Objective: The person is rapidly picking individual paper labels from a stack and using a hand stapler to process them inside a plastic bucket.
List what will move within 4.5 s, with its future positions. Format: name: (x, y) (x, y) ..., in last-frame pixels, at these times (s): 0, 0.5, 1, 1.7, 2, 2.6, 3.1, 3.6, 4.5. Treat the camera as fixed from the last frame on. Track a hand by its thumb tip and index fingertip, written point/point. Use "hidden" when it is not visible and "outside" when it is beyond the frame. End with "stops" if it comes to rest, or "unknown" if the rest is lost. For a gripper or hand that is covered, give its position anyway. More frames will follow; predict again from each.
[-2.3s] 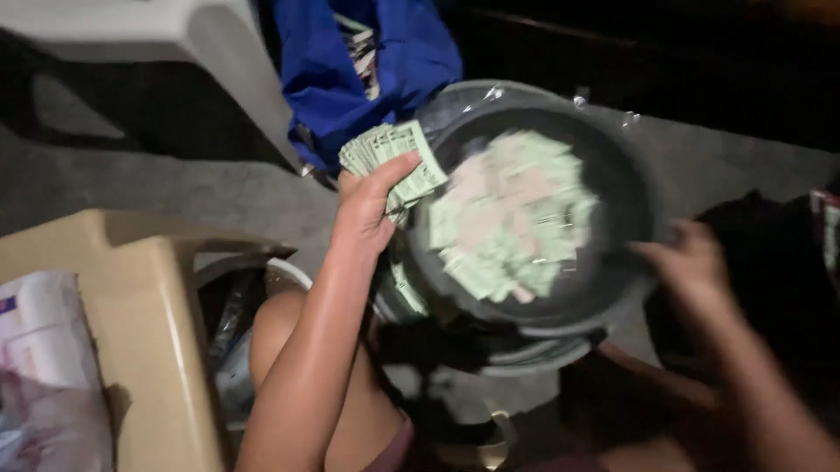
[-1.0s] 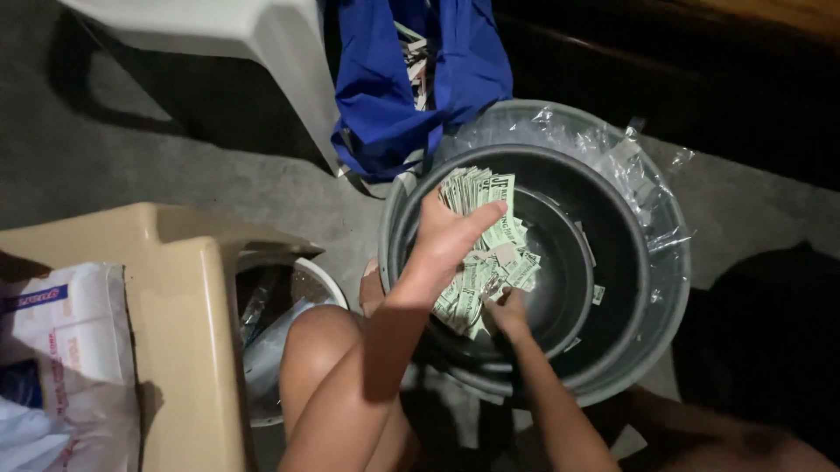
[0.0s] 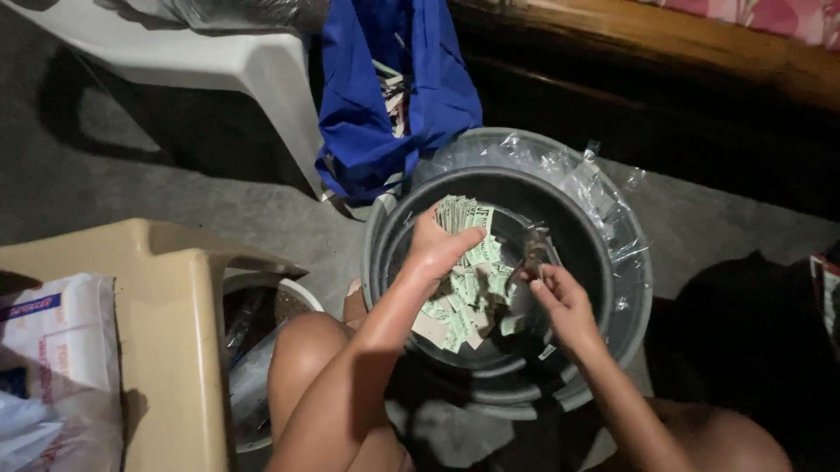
stack of green paper labels: (465, 220) (477, 223) (454, 237) (481, 240) (468, 234) (466, 238) (491, 253) (485, 252) (475, 241)
metal hand stapler: (535, 256) (518, 266) (538, 270) (520, 282) (523, 275) (547, 262) (547, 257) (543, 257) (518, 275)
left hand: (469, 240)/(455, 217) (497, 238)/(457, 216) (475, 250)/(452, 231) (501, 256)/(478, 227) (491, 251)/(466, 231) (487, 257)/(466, 236) (505, 274)/(492, 255) (500, 275)/(490, 250) (496, 258)/(457, 233)
right hand: (535, 283)/(533, 269) (523, 285)/(519, 257) (529, 282)/(518, 267) (492, 297)/(511, 304) (495, 287)/(512, 290) (531, 285)/(545, 275) (508, 279)/(531, 266) (512, 275)/(518, 266) (495, 291)/(512, 301)

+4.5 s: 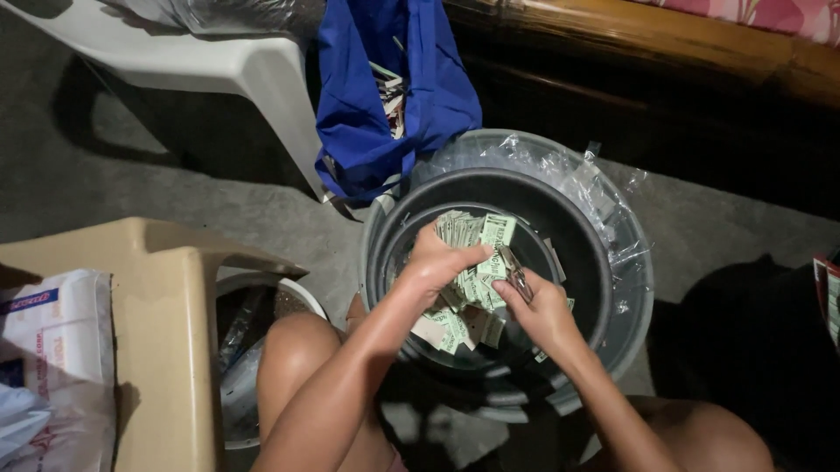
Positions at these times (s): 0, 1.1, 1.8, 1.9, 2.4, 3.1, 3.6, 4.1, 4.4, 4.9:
stack of green paper labels: (470, 237) (468, 234) (481, 255) (480, 253) (470, 237) (469, 235) (465, 234) (479, 248) (467, 235) (478, 249)
metal hand stapler: (514, 273) (530, 259) (542, 258) (539, 253) (529, 265) (518, 273) (519, 265) (539, 252) (520, 270) (540, 253)
left hand: (489, 255)/(453, 230) (485, 256)/(470, 237) (492, 284)/(481, 255) (504, 283)/(490, 251) (502, 259)/(483, 237) (491, 247)/(475, 222) (487, 244)/(465, 223) (494, 265)/(483, 246) (468, 254)/(453, 234) (510, 269)/(491, 245)
right hand: (491, 288)/(509, 299) (512, 274)/(513, 274) (516, 272)/(528, 248) (517, 275)/(525, 255) (496, 285)/(503, 284) (489, 286)/(498, 291) (497, 282)/(512, 287) (505, 270)/(518, 267) (499, 282)/(503, 288) (503, 274)/(510, 269)

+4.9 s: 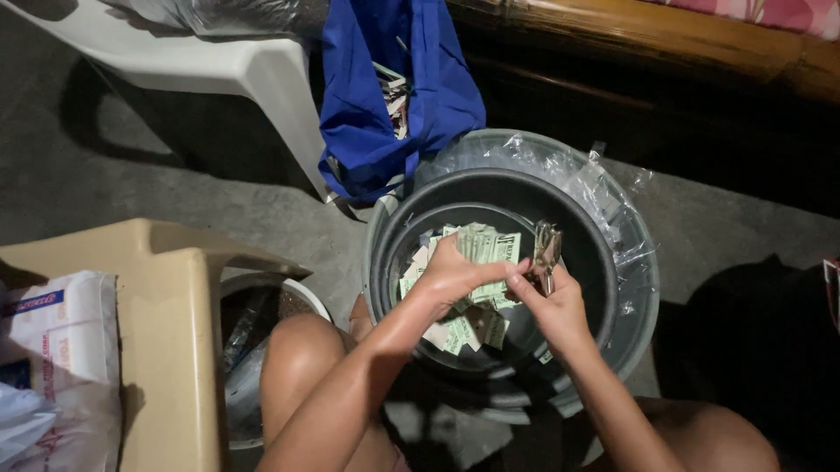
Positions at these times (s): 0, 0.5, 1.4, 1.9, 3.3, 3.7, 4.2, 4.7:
stack of green paper labels: (484, 250) (491, 251) (494, 249) (474, 235) (488, 252) (480, 241) (476, 233) (470, 234)
metal hand stapler: (546, 254) (556, 251) (554, 251) (519, 276) (590, 242) (560, 252) (523, 276) (560, 250)
left hand: (516, 271)/(497, 246) (501, 280)/(488, 246) (504, 273)/(494, 246) (497, 254)/(472, 225) (512, 291)/(496, 252) (509, 263)/(490, 235) (498, 245)/(477, 216) (498, 253)/(472, 230)
right hand: (508, 275)/(516, 270) (515, 270)/(522, 265) (518, 267)/(523, 268) (492, 288)/(501, 294) (537, 261)/(552, 244) (518, 275)/(523, 268) (497, 283)/(506, 290) (532, 271)/(542, 269)

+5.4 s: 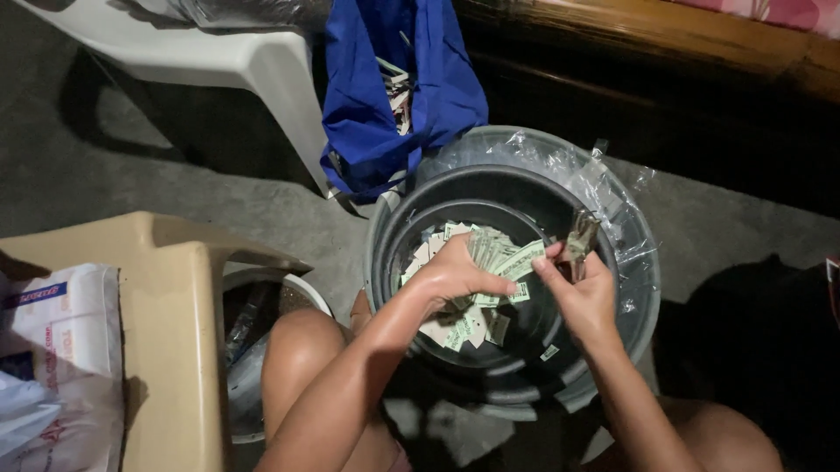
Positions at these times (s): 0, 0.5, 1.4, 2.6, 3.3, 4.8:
stack of green paper labels: (493, 256) (479, 236) (472, 228) (486, 249) (474, 230) (471, 230)
metal hand stapler: (580, 243) (591, 238) (523, 280) (576, 243) (517, 267) (526, 264)
left hand: (496, 292)/(486, 252) (504, 270)/(486, 234) (478, 252)/(471, 219) (512, 268)/(495, 243) (490, 240)/(474, 217) (485, 250)/(456, 229)
right hand: (536, 262)/(550, 252) (546, 256)/(556, 254) (501, 298)/(526, 304) (532, 260)/(543, 250) (495, 285)/(514, 304) (500, 278)/(514, 288)

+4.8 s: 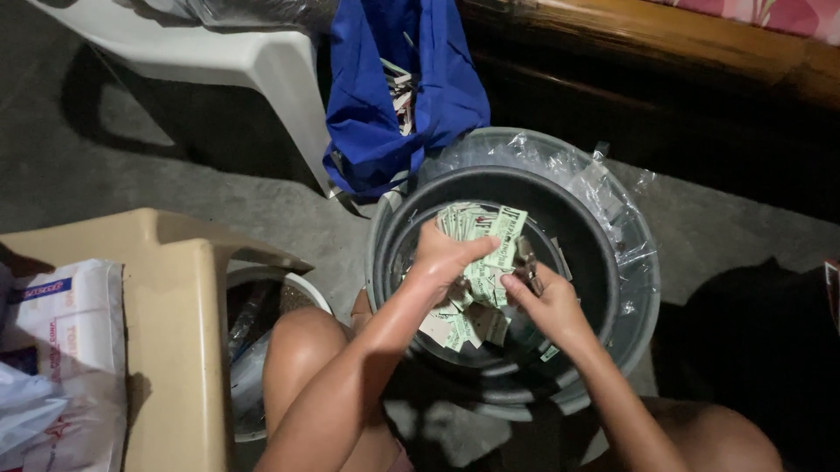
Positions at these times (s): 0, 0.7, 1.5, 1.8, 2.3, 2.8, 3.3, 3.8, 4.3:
metal hand stapler: (528, 265) (549, 253) (531, 258) (529, 269) (555, 252) (549, 247) (544, 256) (526, 268) (528, 270)
left hand: (489, 251)/(459, 230) (504, 258)/(489, 237) (495, 259)/(477, 240) (488, 252)/(473, 229) (500, 248)/(455, 229) (499, 259)/(489, 241) (493, 257)/(466, 232) (503, 252)/(479, 232) (487, 250)/(465, 215)
right hand: (502, 279)/(516, 289) (520, 267)/(527, 270) (513, 265)/(517, 278) (504, 277)/(516, 296) (519, 270)/(529, 276) (519, 266)/(528, 267) (510, 275)/(516, 273) (500, 275)/(511, 288) (502, 277)/(512, 285)

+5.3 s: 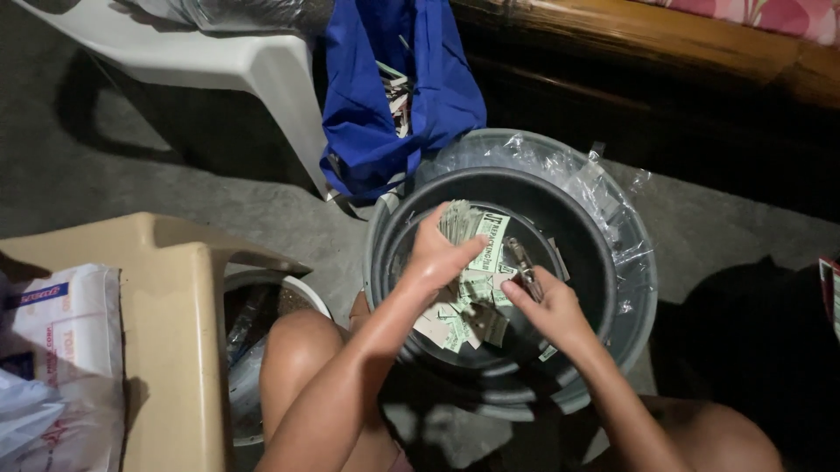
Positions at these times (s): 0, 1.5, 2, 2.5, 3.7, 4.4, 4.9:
stack of green paper labels: (469, 231) (497, 306) (504, 264) (491, 247) (470, 231) (475, 235) (476, 234)
metal hand stapler: (522, 269) (509, 293) (558, 257) (544, 252) (523, 264) (532, 258) (520, 273)
left hand: (476, 245)/(466, 217) (527, 343)/(527, 287) (541, 321)/(538, 241) (509, 259)/(499, 249) (485, 247)/(449, 234) (485, 254)/(455, 237) (481, 260)/(451, 236)
right hand: (499, 285)/(518, 293) (494, 328)/(495, 281) (513, 283)/(522, 254) (502, 274)/(524, 261) (499, 280)/(516, 287) (513, 289)/(512, 268) (501, 280)/(499, 286)

